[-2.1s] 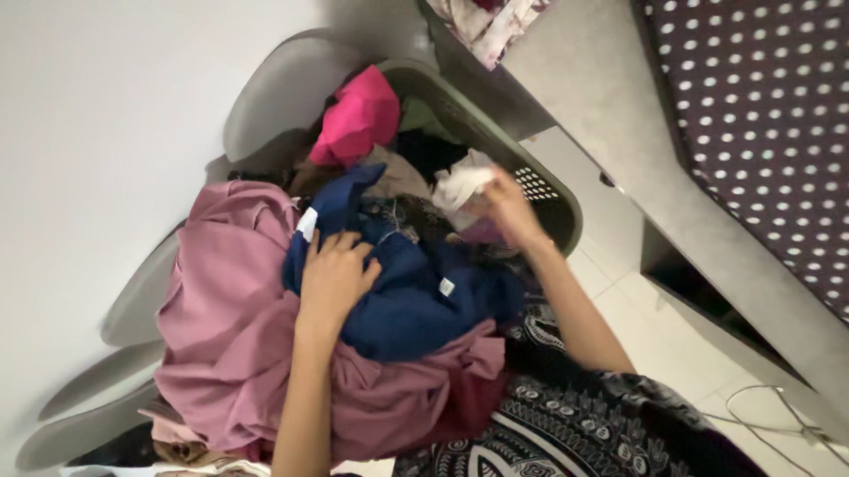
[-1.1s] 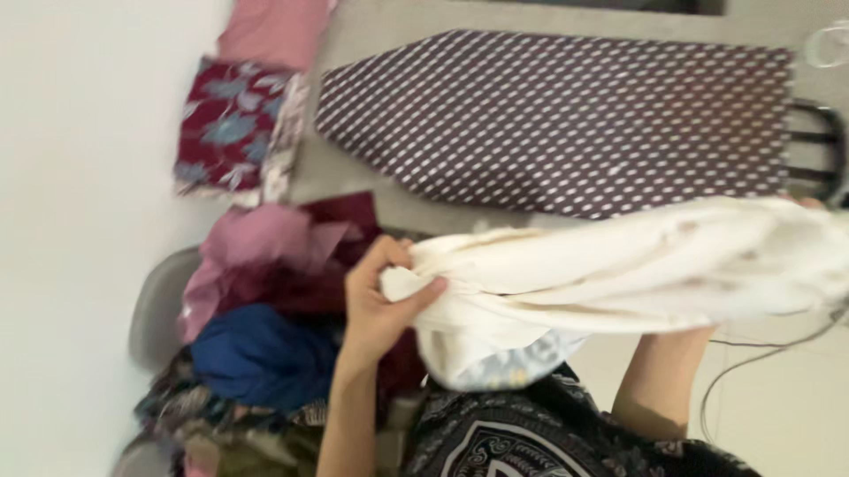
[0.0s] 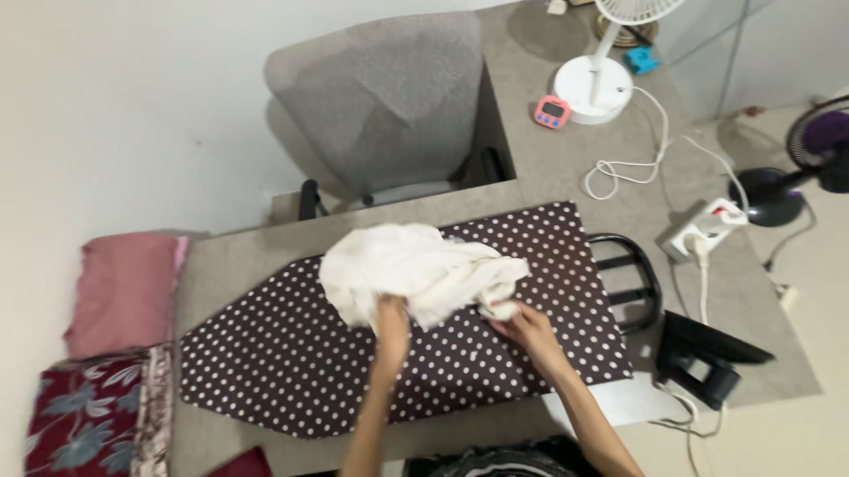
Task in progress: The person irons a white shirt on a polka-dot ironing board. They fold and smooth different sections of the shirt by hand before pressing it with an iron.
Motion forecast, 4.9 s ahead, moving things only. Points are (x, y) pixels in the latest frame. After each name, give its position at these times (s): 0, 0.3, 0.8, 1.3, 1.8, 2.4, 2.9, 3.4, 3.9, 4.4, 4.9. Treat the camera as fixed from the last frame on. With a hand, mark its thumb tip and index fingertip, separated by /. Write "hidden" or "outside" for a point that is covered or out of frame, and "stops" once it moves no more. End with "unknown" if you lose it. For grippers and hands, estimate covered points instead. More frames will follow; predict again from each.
white printed T-shirt: (418, 272) (437, 195) (456, 270) (487, 327) (436, 353) (509, 356) (529, 353) (468, 355) (449, 345) (418, 344) (465, 280)
left hand: (397, 302)/(407, 304) (311, 208)/(318, 195) (426, 323)/(434, 307) (441, 409)/(436, 367) (301, 383)/(296, 378) (490, 429)/(502, 414) (522, 417)/(518, 354) (417, 310)/(427, 300) (392, 317)/(391, 294) (372, 304)/(371, 283) (450, 368)/(464, 340)
right hand: (513, 310)/(497, 302) (596, 237)/(582, 227) (517, 339)/(497, 321) (456, 331)/(437, 312) (480, 340)/(463, 318) (480, 335)/(467, 311) (504, 303)/(496, 278) (491, 352)/(480, 326) (645, 293)/(645, 297) (460, 334)/(447, 327) (407, 329)/(396, 310)

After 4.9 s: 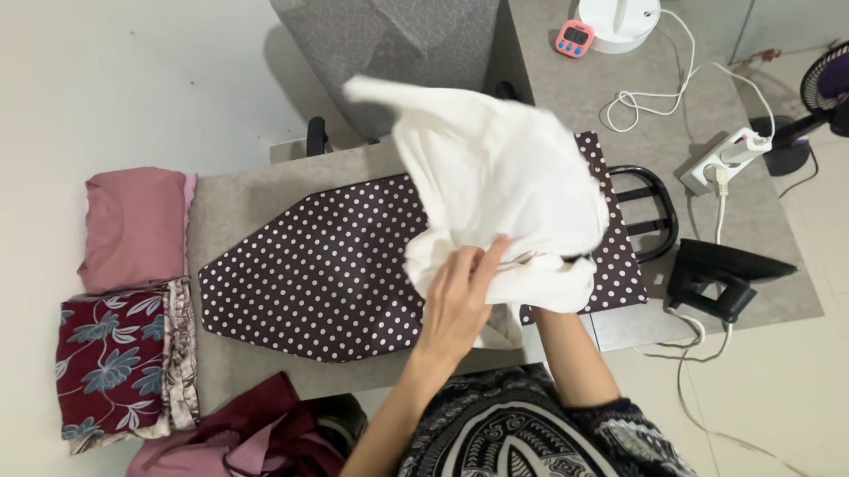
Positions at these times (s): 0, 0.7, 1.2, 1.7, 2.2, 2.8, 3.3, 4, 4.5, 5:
white printed T-shirt: (501, 199) (481, 266) (402, 255) (399, 279) (427, 281) (449, 307) (573, 445) (607, 464) (525, 419) (396, 328)
left hand: (489, 281)/(506, 250) (422, 270)/(420, 233) (422, 321)/(418, 278) (279, 320)/(279, 306) (346, 291)/(351, 277) (424, 334)/(430, 323) (499, 431)/(494, 414) (497, 454)/(501, 442) (404, 437)/(404, 419) (208, 316)/(211, 304)
right hand: (439, 253)/(428, 236) (452, 273)/(443, 240) (459, 326)/(449, 307) (474, 240)/(461, 225) (509, 241)/(499, 227) (510, 300)/(508, 276) (638, 457)/(631, 443) (714, 462)/(726, 448) (680, 392)/(661, 371) (542, 316)/(536, 318)

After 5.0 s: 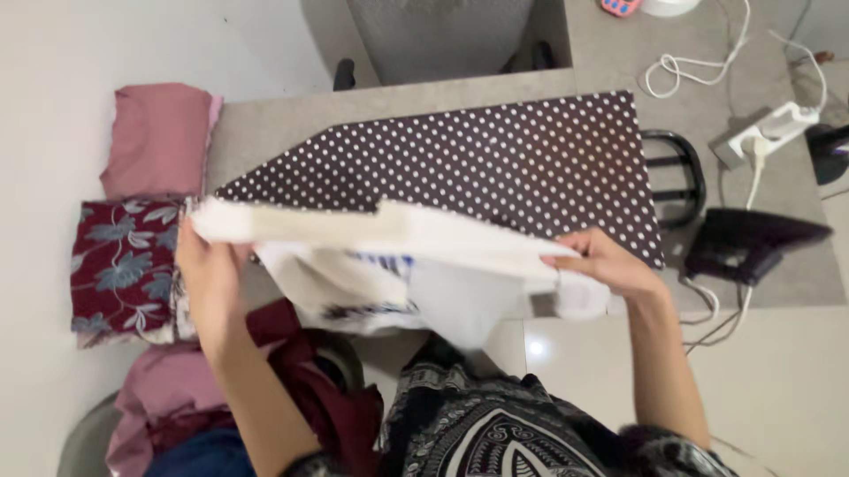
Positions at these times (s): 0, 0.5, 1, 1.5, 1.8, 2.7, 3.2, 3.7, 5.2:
white printed T-shirt: (405, 258) (347, 197) (338, 205) (342, 203) (340, 200) (359, 211) (365, 210) stops
black clothes iron: (747, 244) (747, 244) (747, 244) (747, 244) (747, 244) (747, 244) (747, 244) (747, 244) (556, 172)
left hand: (223, 219)/(226, 209) (406, 172)/(388, 145) (397, 165)/(397, 156) (409, 171)/(416, 150) (406, 147)/(412, 126) (443, 201)/(451, 179) (481, 225)/(485, 198) (514, 233)/(519, 222) (475, 178)/(485, 156)
right hand: (548, 268)/(542, 271) (496, 159)/(507, 157) (499, 135)/(505, 142) (454, 122)/(467, 102) (465, 117)/(469, 114) (553, 173)/(562, 159) (543, 163)/(552, 149) (550, 166)/(562, 163) (549, 171)/(572, 168)

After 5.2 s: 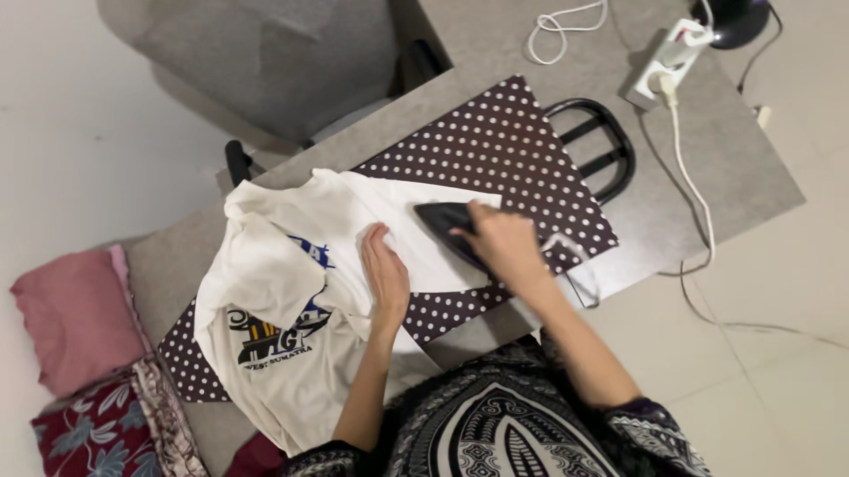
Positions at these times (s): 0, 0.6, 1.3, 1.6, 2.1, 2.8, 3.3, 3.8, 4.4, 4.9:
white printed T-shirt: (325, 285) (325, 285) (325, 285) (325, 285) (325, 285) (325, 285) (325, 285) (314, 296) (313, 336) (299, 236)
black clothes iron: (462, 235) (420, 208) (394, 263) (427, 248) (495, 224) (424, 224) (520, 215) (519, 205) stops
left hand: (390, 255)/(391, 231) (370, 249)/(352, 225) (344, 267)/(336, 240) (366, 257)/(346, 234) (367, 253)/(350, 233) (368, 234)/(353, 209) (368, 224)/(352, 193) (322, 221)/(325, 209) (305, 300)/(289, 287) (241, 184)/(226, 175)
right hand: (454, 233)/(477, 219) (410, 196)/(429, 185) (369, 258)/(401, 241) (411, 234)/(444, 223) (476, 196)/(505, 195) (433, 207)/(439, 189) (523, 193)/(537, 173) (439, 208)/(421, 178) (402, 256)/(412, 257) (384, 146)/(378, 131)

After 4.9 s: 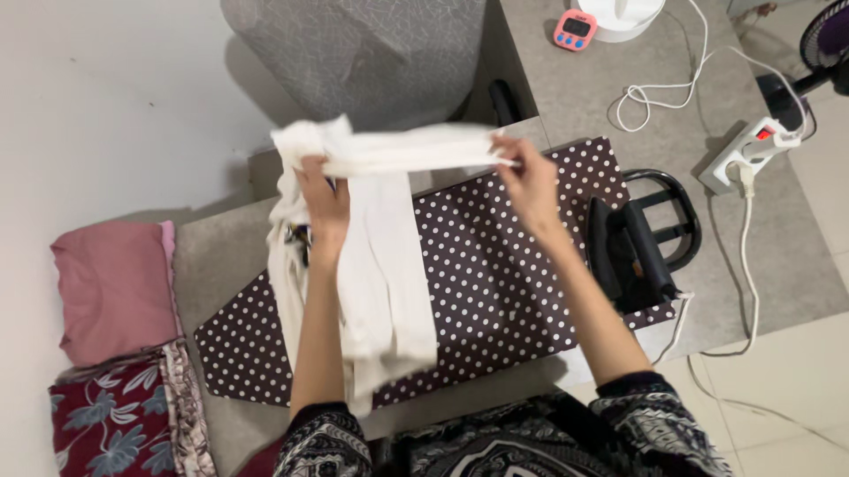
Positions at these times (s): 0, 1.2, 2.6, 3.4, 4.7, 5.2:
white printed T-shirt: (365, 232) (373, 275) (373, 275) (373, 275) (416, 282) (394, 268)
black clothes iron: (630, 257) (529, 281) (487, 257) (558, 253) (626, 267) (626, 267)
left hand: (337, 173)/(325, 161) (445, 339)/(449, 327) (439, 297)/(443, 264) (447, 279)/(429, 249) (349, 372)/(335, 332) (279, 355)/(271, 330)
right hand: (496, 165)/(494, 149) (518, 256)/(545, 252) (478, 240)/(500, 232) (551, 229)/(579, 223) (461, 228)/(466, 209) (465, 309)/(467, 285)

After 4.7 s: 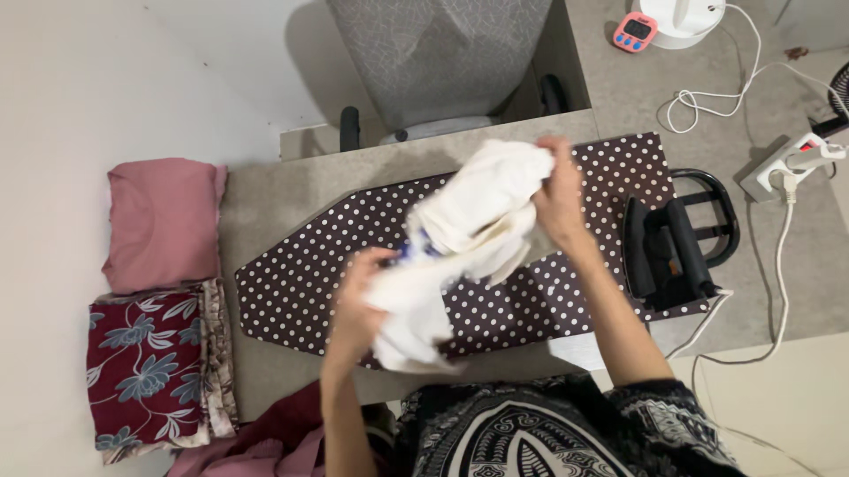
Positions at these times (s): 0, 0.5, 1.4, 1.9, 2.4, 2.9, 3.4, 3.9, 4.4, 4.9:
white printed T-shirt: (458, 238) (433, 227) (428, 247) (415, 110) (393, 202) (392, 211) (390, 218) (376, 217) (373, 215) (385, 211)
left hand: (401, 299)/(393, 259) (332, 279)/(328, 253) (319, 281)/(314, 265) (299, 114)/(274, 89) (294, 275)/(300, 257) (366, 285)/(338, 291) (389, 313)/(380, 306) (499, 293)/(490, 273) (535, 302)/(531, 274) (525, 296)/(534, 274)
right hand: (520, 180)/(530, 161) (506, 266)/(511, 243) (532, 248)/(526, 234) (569, 125)/(562, 113) (562, 230)/(561, 220) (580, 257)/(585, 246) (556, 279)/(567, 276) (525, 225)/(530, 209) (517, 224)/(517, 212) (541, 194)/(545, 188)

